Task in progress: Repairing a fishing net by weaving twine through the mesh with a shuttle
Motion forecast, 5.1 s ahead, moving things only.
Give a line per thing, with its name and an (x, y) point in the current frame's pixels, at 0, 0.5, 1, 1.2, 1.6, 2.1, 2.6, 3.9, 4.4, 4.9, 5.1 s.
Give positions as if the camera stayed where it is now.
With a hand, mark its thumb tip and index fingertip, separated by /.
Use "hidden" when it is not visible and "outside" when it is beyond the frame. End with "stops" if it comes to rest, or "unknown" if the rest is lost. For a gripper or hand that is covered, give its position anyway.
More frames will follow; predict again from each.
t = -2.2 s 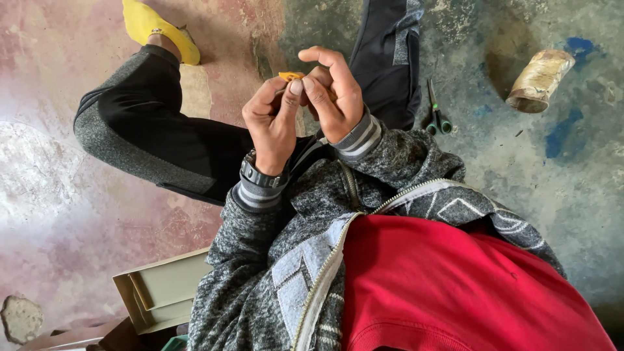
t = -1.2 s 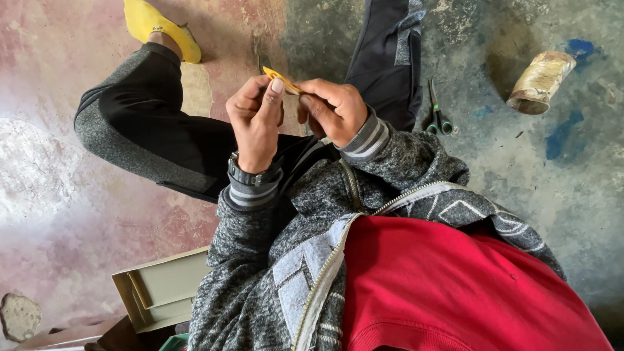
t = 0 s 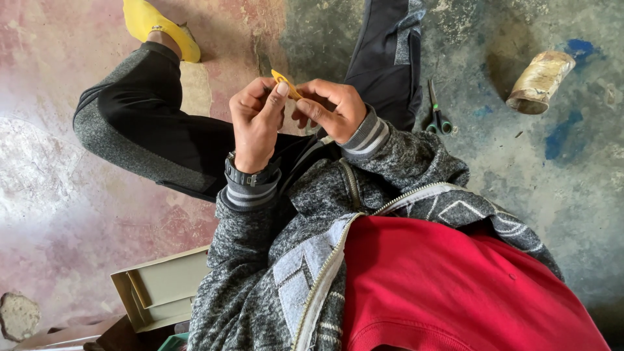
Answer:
yellow netting shuttle: (291, 88) (294, 88) (296, 87) (296, 88) (296, 87) (303, 75) (347, 16) hidden outside (350, 55) (351, 118)
clear fishing net with yellow floats: hidden hidden hidden hidden hidden hidden hidden outside outside outside (241, 26)
left hand: (282, 84)/(290, 92) (287, 84)/(291, 97) (288, 85)/(292, 98) (288, 86)/(292, 99) (290, 83)/(295, 94) (284, 81)/(292, 76) (298, 100)/(302, 102) (258, 96)/(264, 98) (240, 101)/(247, 105) (319, 85)/(325, 78) (317, 76)/(314, 54)
right hand: (297, 100)/(288, 98) (301, 98)/(293, 104) (304, 96)/(296, 104) (305, 94)/(295, 102) (303, 93)/(296, 105) (309, 85)/(300, 99) (349, 23)/(338, 24) unknown

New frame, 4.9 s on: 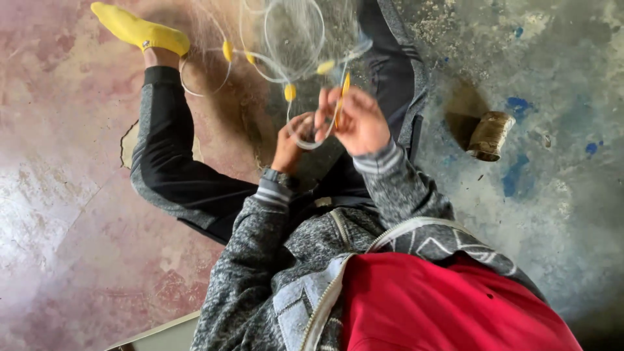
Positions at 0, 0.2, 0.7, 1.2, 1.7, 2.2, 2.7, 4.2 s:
yellow netting shuttle: (343, 98) (344, 145) (324, 191) (329, 107) (426, 102) (449, 100) (445, 100) (463, 104)
clear fishing net with yellow floats: (288, 54) (271, 76) (271, 84) (249, 116) (271, 123) (284, 123) (324, 109) (279, 123)
left hand: (311, 120)/(316, 114) (311, 113)/(308, 95) (201, 132)/(239, 63) (186, 197)/(277, 168) (136, 221)/(210, 173) (133, 219)/(204, 167) (115, 210)/(173, 160) (26, 196)/(16, 208)
right hand: (344, 102)/(329, 102) (347, 145)/(332, 149) (329, 193)/(318, 202) (327, 109)/(316, 103) (427, 110)/(415, 114) (452, 101)/(439, 106) (447, 100)/(437, 102) (469, 100)/(455, 100)

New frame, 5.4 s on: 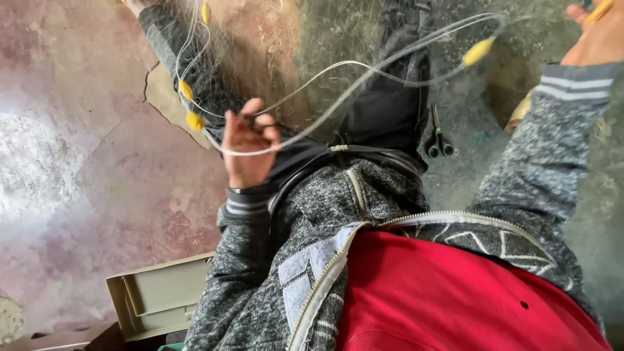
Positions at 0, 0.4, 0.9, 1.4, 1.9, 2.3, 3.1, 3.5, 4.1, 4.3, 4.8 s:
yellow netting shuttle: (598, 13) (580, 56) (414, 100) (495, 96) (622, 119) (598, 99) (561, 99) (595, 87) (617, 87) (616, 87) (622, 89)
clear fishing net with yellow floats: (312, 63) (300, 49) (320, 60) (333, 70) (363, 69) (353, 77) (349, 83) (354, 78) (360, 76) stops
left hand: (228, 114)/(257, 103) (267, 89)/(326, 82) (359, 118)/(364, 98) (320, 89)/(304, 57) (201, 48)/(161, 33) (124, 156)/(152, 130) (182, 174)/(183, 179) (204, 169)/(206, 172) (218, 164)/(220, 167) (219, 165)/(221, 169) (225, 165)/(224, 165)
right hand: outside (588, 62)/(550, 65) (422, 99)/(406, 101) (496, 101)/(477, 107) outside/(620, 107) (611, 96)/(591, 94) (570, 90)/(556, 94) (607, 79)/(589, 80) outside/(611, 80) outside/(611, 80) outside/(620, 80)

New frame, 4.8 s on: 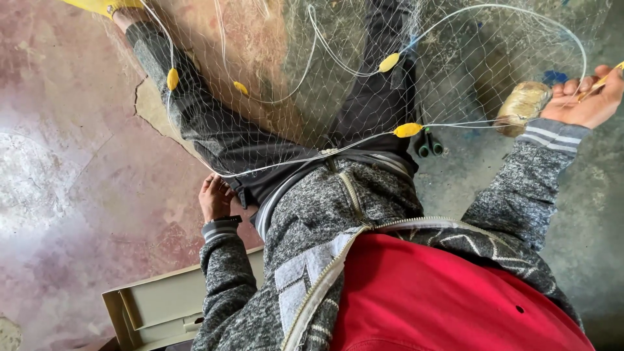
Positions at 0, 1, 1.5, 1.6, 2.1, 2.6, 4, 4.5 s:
yellow netting shuttle: (602, 82) (593, 81) (599, 73) (600, 72) (592, 50) (368, 127) (451, 102) (341, 41)
clear fishing net with yellow floats: (346, 83) (345, 83) (349, 82) (349, 81) (324, 81) (334, 54) (304, 92) (287, 86)
left hand: (217, 175)/(217, 175) (213, 174)/(214, 174) (216, 180)/(189, 157) (214, 176)/(196, 152) (212, 157)/(214, 148) (312, 111)/(314, 96) (121, 172)/(200, 98) (117, 201)/(195, 144)
right hand: (617, 74)/(599, 74) (623, 68)/(603, 65) (623, 61)/(613, 60) outside/(614, 57) (616, 33)/(612, 19) (362, 141)/(353, 112) (446, 102)/(432, 104) (340, 36)/(329, 47)

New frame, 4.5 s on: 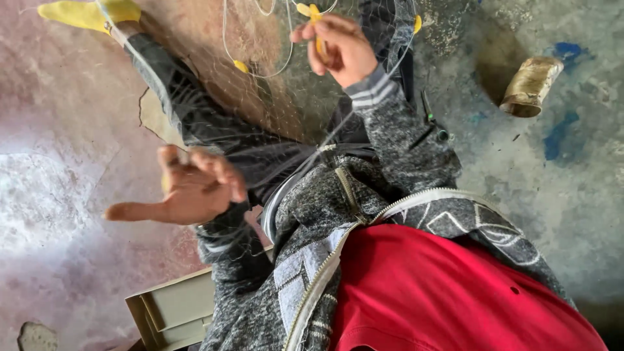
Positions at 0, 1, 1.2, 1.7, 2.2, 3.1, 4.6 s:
yellow netting shuttle: (318, 31) (417, 62) (426, 59) (504, 33) (504, 4) (296, 93) (419, 48)
clear fishing net with yellow floats: (263, 83) (243, 87) (241, 85) (257, 89) (269, 91) (266, 74) (276, 85)
left hand: (103, 213)/(167, 152) (44, 185)/(102, 139) (90, 166)/(96, 160) (70, 172)/(78, 163) (151, 132)/(161, 133) (237, 114)/(253, 118) (175, 125)/(187, 115)
right hand: (317, 26)/(306, 39) (419, 56)/(404, 65) (429, 53)/(415, 61) (516, 27)/(493, 32) outside (296, 91)/(290, 105) (424, 55)/(404, 61)

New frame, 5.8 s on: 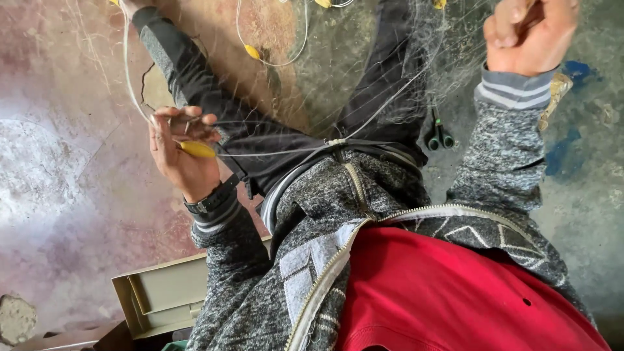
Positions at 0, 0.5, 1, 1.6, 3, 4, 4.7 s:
yellow netting shuttle: hidden hidden (570, 9) (369, 115) (576, 95) (595, 90) (609, 88)
clear fishing net with yellow floats: (302, 73) (306, 73) (301, 77) (307, 50) (339, 66) (337, 57) (329, 60)
left hand: (156, 121)/(178, 115) (147, 153)/(174, 136) (175, 131)/(204, 119) (229, 79)/(250, 67) (162, 127)/(181, 130) outside (48, 111)/(25, 113)

